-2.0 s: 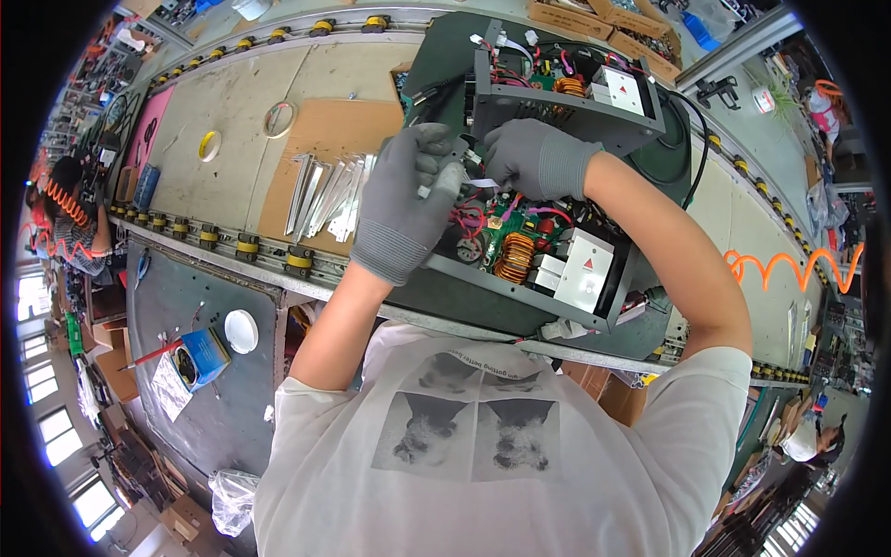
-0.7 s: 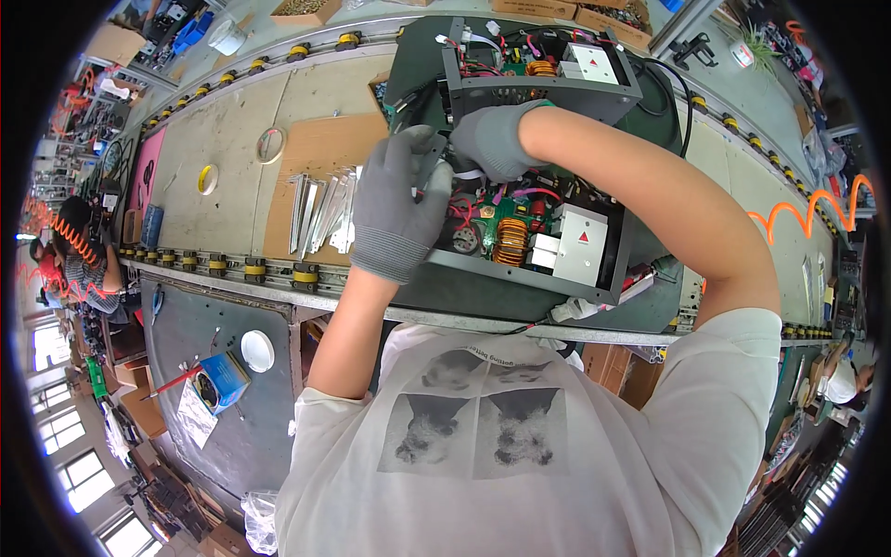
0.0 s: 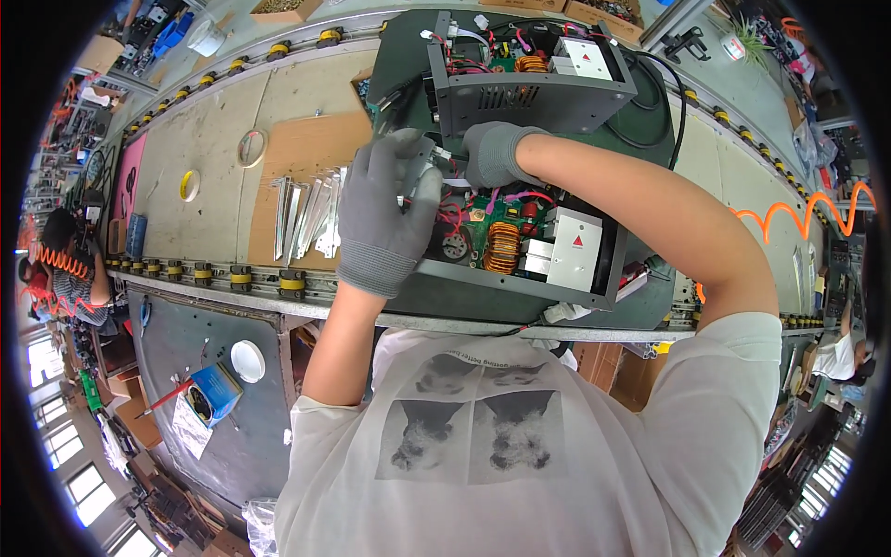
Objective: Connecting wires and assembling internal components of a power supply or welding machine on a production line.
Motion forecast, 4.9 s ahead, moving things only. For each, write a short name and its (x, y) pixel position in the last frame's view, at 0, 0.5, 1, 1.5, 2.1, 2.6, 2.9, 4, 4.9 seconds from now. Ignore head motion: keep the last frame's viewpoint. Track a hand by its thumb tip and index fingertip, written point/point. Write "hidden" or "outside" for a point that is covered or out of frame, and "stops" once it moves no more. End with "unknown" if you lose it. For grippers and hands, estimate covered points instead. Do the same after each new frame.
left hand: (431, 175)/(413, 138) (480, 197)/(478, 155) (504, 160)/(503, 146) (560, 163)/(563, 147) (594, 191)/(589, 177) (575, 184)/(581, 179) (579, 157)/(568, 166) (579, 194)/(582, 184) (587, 210)/(590, 190)
right hand: (473, 183)/(479, 168) (563, 133)/(570, 119) (570, 180)/(578, 173) (550, 230)/(553, 215) (605, 244)/(616, 237) (608, 240)/(619, 235) (609, 241)/(620, 233) (604, 247)/(614, 246) (620, 229)/(629, 217)

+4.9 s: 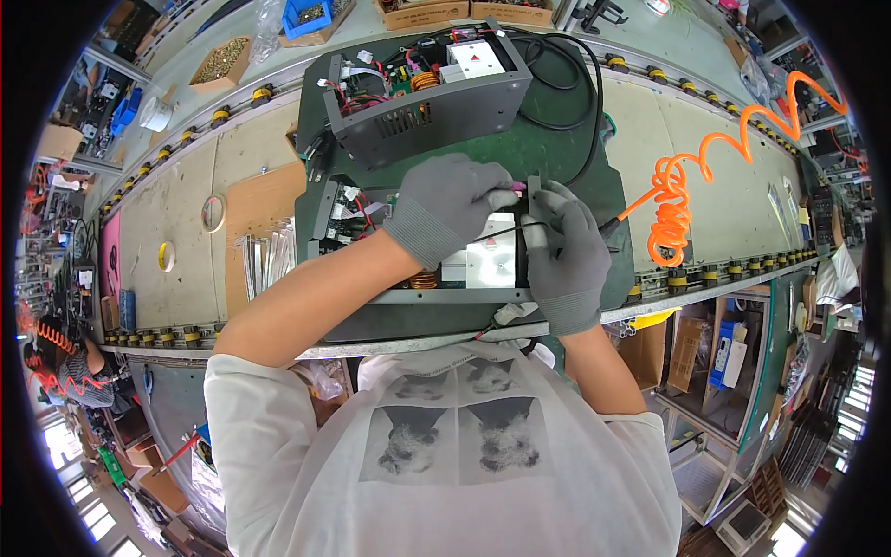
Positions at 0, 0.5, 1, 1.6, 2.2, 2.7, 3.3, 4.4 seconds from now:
open grey power supply chassis: (429, 245) (428, 245) (424, 246) (432, 243) (410, 253) stops
left hand: (504, 205)/(502, 185) (493, 203)/(492, 192) (484, 206)/(490, 197) (500, 193)/(490, 185) (330, 216)/(337, 196) (319, 240)/(316, 224) (332, 245)/(313, 209) (339, 254)/(318, 203)
right hand: (538, 215)/(545, 200) (538, 231)/(542, 209) (535, 231)/(539, 216) (536, 231)/(538, 220) (452, 180)/(417, 146) (358, 253)/(357, 245) (367, 236)/(371, 224) (363, 233)/(362, 224)

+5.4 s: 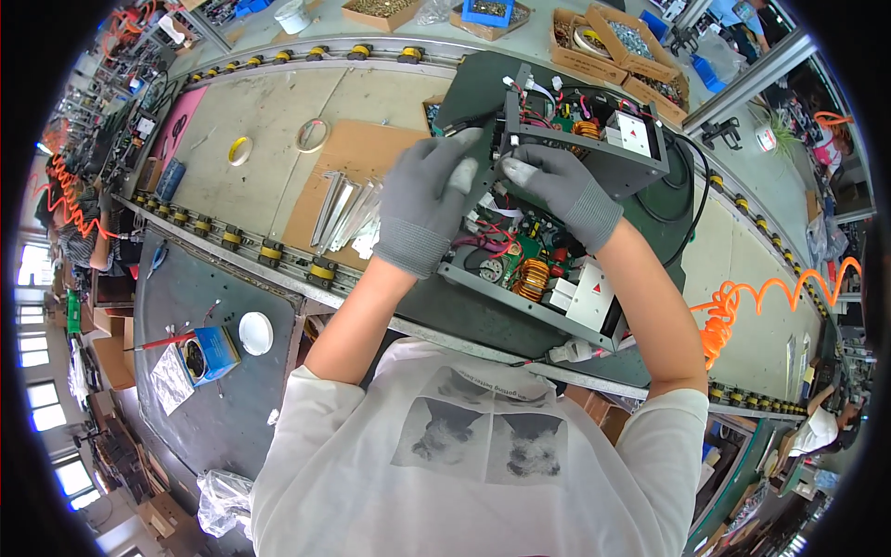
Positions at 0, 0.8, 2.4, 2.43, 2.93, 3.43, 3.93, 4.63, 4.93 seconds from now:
left hand: (469, 169)/(473, 136) (480, 169)/(482, 141) (480, 162)/(475, 152) (479, 169)/(473, 159) (475, 175)/(471, 175) (477, 180)/(472, 181) (477, 181)/(470, 180) (490, 197)/(467, 186) (489, 209)/(463, 191)
right hand: (506, 165)/(502, 169) (520, 178)/(527, 170) (521, 191)/(523, 184) (520, 193)/(523, 187) (523, 195)/(520, 184) (527, 196)/(520, 186) (527, 200)/(522, 189) (523, 184)/(517, 177) (506, 191)/(507, 183)

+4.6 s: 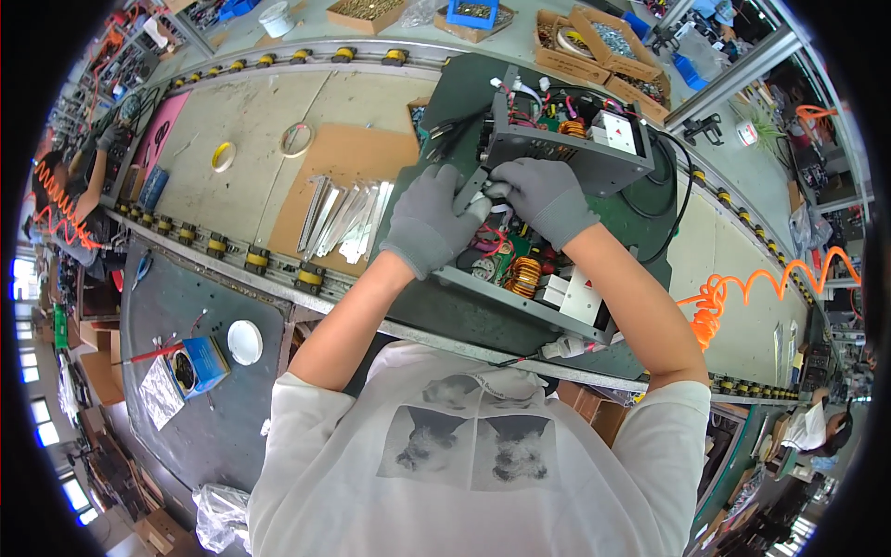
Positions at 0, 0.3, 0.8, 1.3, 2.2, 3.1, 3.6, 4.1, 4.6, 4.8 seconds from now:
open grey power supply chassis: (529, 262) (534, 264) (532, 264) (531, 264) (527, 284) stops
open grey power supply chassis: (571, 134) (571, 134) (571, 134) (571, 134) (576, 159) (569, 180) stops
left hand: (480, 200)/(456, 190) (478, 212)/(451, 195) (478, 210)/(449, 199) (475, 206)/(450, 186) (521, 123)/(495, 92) (519, 112)/(515, 96) (517, 116)/(517, 102) stops
right hand: (511, 187)/(504, 180) (495, 194)/(494, 186) (497, 193)/(501, 186) (487, 191)/(493, 173) (582, 210)/(596, 196) (643, 169)/(630, 143) (644, 153)/(650, 145) (662, 209)/(654, 196) (627, 147)/(623, 136) (624, 146)/(624, 134)

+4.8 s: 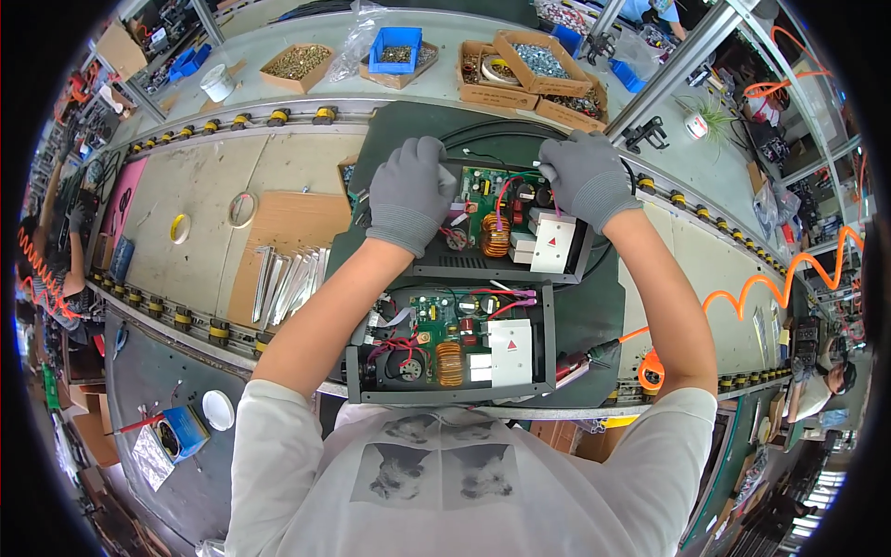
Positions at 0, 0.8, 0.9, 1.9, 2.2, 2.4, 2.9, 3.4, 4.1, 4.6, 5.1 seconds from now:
left hand: (433, 168)/(434, 153) (452, 179)/(446, 162) (458, 181)/(449, 161) (467, 187)/(455, 163) (465, 187)/(454, 163) (464, 186)/(453, 162) (466, 190)/(454, 167) (467, 191)/(453, 167) (469, 195)/(452, 168) (459, 185)/(448, 163) (474, 168)/(482, 143)
right hand: (552, 177)/(551, 165) (565, 179)/(567, 178) (565, 180)/(568, 180) (572, 181)/(571, 179) (570, 179)/(576, 178) (568, 180)/(575, 178) (571, 182)/(576, 182) (570, 183)/(575, 180) (570, 185)/(574, 172) (554, 173)/(550, 162) (522, 188)/(519, 171)

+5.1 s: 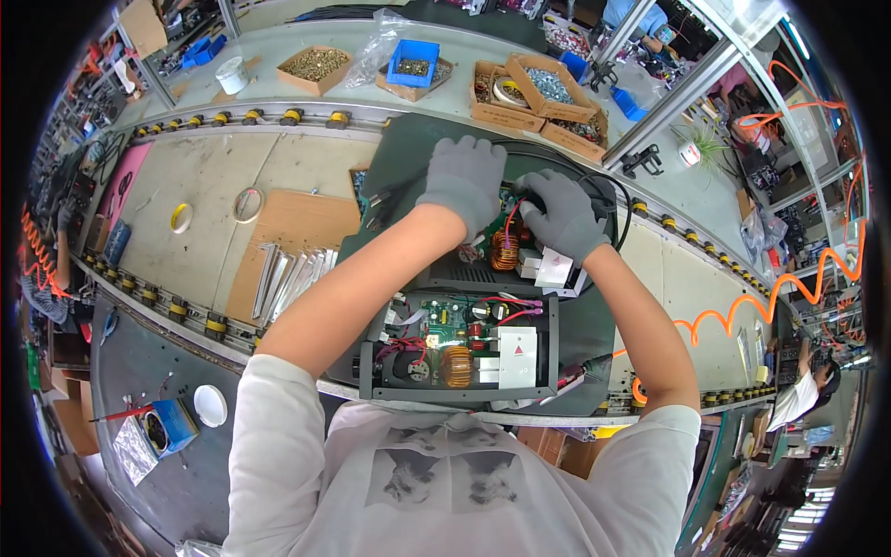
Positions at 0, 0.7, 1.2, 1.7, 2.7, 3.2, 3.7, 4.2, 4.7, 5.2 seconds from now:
open grey power supply chassis: (510, 237) (504, 231) (506, 228) (500, 228) (500, 226) (499, 227) (497, 227) (500, 218) (499, 211) (496, 207)
left hand: (484, 184)/(493, 161) (488, 213)/(485, 197) (499, 207)/(516, 200) (513, 184)/(518, 181) (545, 190)/(552, 187) (537, 195)/(544, 191) (555, 199)/(555, 195) (565, 207)/(565, 197) (560, 196)/(564, 188) (542, 187)/(544, 181)
right hand: (527, 205)/(525, 189) (566, 196)/(557, 184) (574, 215)/(576, 201) (573, 220)/(574, 212) (584, 218)/(585, 207) (583, 225)/(589, 221) (578, 222)/(585, 222) (575, 211)/(586, 208) (569, 209)/(592, 187) (567, 202)/(586, 184)

